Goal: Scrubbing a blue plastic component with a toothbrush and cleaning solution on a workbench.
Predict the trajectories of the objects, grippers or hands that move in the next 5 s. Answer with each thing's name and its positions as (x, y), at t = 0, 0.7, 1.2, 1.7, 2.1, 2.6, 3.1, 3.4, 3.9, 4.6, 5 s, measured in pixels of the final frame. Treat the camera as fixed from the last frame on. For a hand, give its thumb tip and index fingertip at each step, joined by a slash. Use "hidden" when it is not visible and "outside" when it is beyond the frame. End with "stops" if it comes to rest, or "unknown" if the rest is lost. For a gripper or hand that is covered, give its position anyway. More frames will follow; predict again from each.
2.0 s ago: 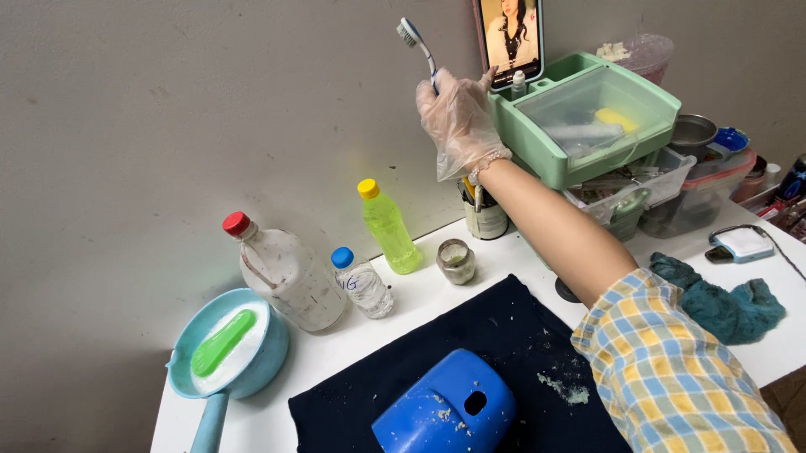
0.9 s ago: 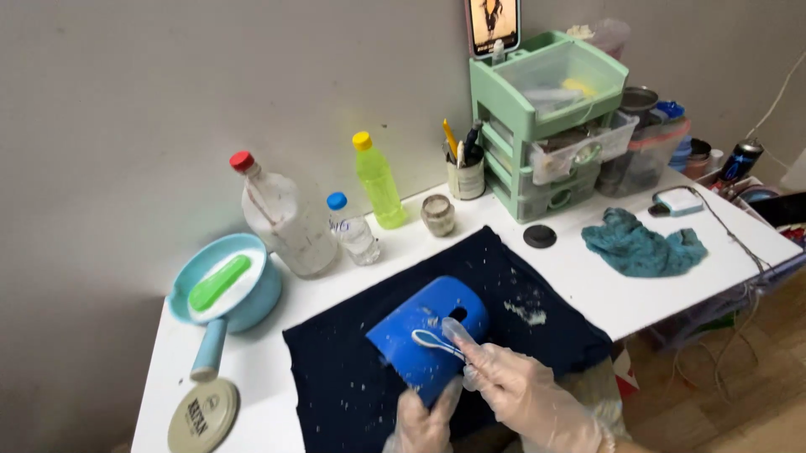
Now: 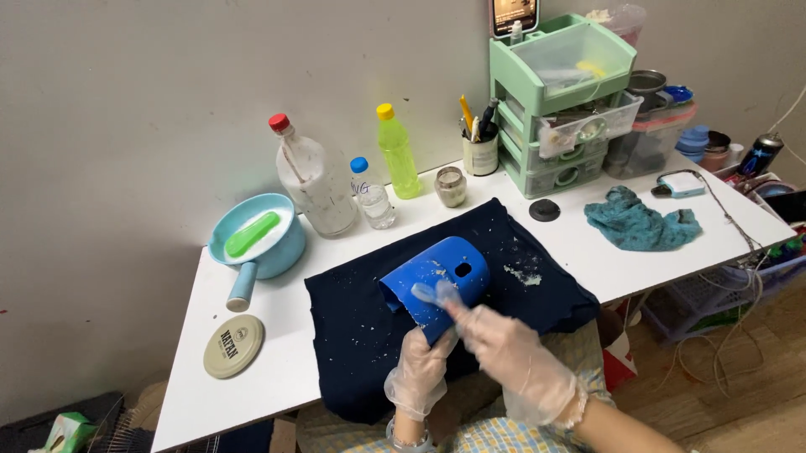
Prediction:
blue and white toothbrush: (448, 306) (438, 316) (436, 324) (444, 316) (442, 311) (455, 305) (458, 286) (434, 305) (436, 312) (461, 293) (461, 301)
left hand: (455, 330)/(460, 318) (457, 332)/(461, 319) (453, 329)/(459, 328) (455, 330)/(460, 314) (454, 330)/(456, 327) (457, 330)/(456, 333) (460, 326)/(460, 309) (458, 333)/(463, 325) (457, 333)/(459, 320) (458, 325)/(459, 306) (455, 323)/(452, 298)
right hand: (469, 333)/(440, 298) (455, 340)/(433, 301) (455, 347)/(432, 310) (462, 347)/(437, 305) (467, 347)/(430, 308) (471, 330)/(452, 296) (471, 318)/(449, 269) (455, 336)/(429, 289) (453, 345)/(430, 302) (481, 341)/(462, 291) (471, 331)/(457, 296)

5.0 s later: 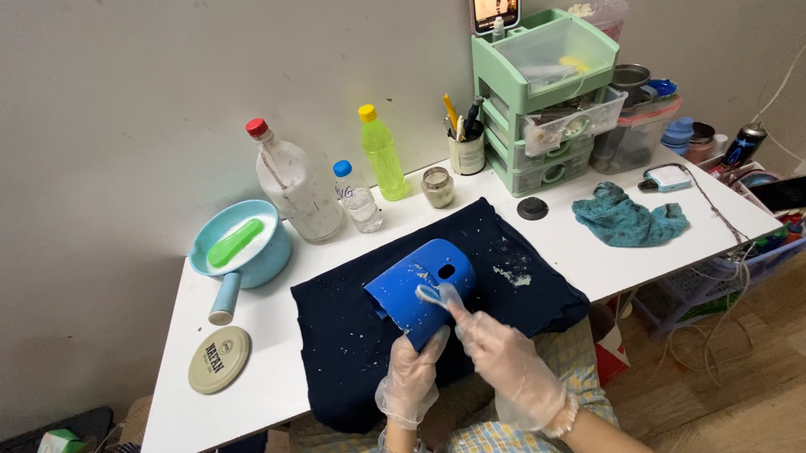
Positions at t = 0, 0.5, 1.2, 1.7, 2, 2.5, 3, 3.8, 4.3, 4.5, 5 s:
blue and white toothbrush: (451, 307) (451, 304) (424, 336) (423, 337) (432, 303) (436, 305) (459, 273) (458, 280) (455, 310) (433, 299) (513, 239)
left hand: (445, 329)/(442, 304) (442, 328)/(441, 310) (436, 332)/(443, 333) (436, 333)/(443, 327) (441, 330)/(446, 318) (439, 333)/(442, 319) (447, 333)/(445, 313) (447, 332)/(449, 317) (443, 332)/(441, 308) (441, 335)/(446, 326) (435, 330)/(429, 315)
right hand: (462, 337)/(446, 303) (462, 339)/(451, 305) (436, 358)/(424, 325) (457, 359)/(422, 330) (453, 330)/(432, 291) (453, 336)/(430, 307) (469, 305)/(454, 269) (472, 300)/(450, 272) (471, 334)/(446, 302) (453, 318)/(420, 292) (525, 255)/(516, 239)

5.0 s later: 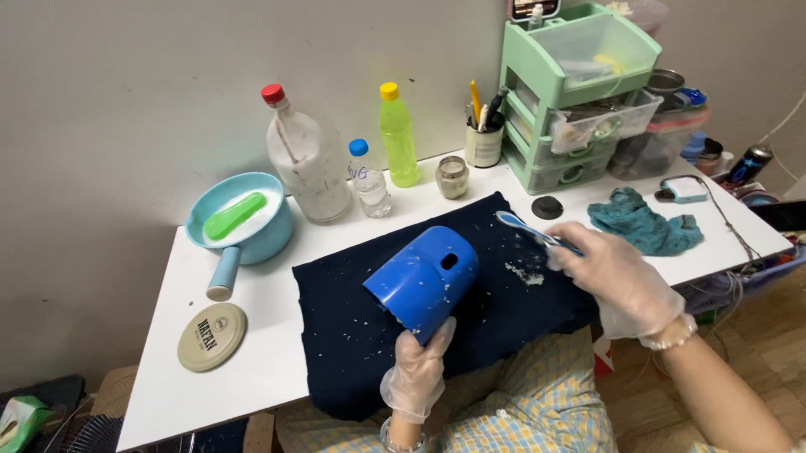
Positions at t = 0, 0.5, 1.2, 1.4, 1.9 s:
blue and white toothbrush: (539, 235) (584, 296) (597, 283) (610, 274) (603, 277)
left hand: (451, 322)/(444, 307) (457, 321)/(443, 302) (423, 354)/(446, 323) (430, 350)/(450, 323) (432, 347)/(454, 323)
right hand: (551, 253)/(541, 236) (600, 306)/(591, 313) (610, 291)/(608, 307) (619, 286)/(630, 298) (617, 282)/(627, 301)

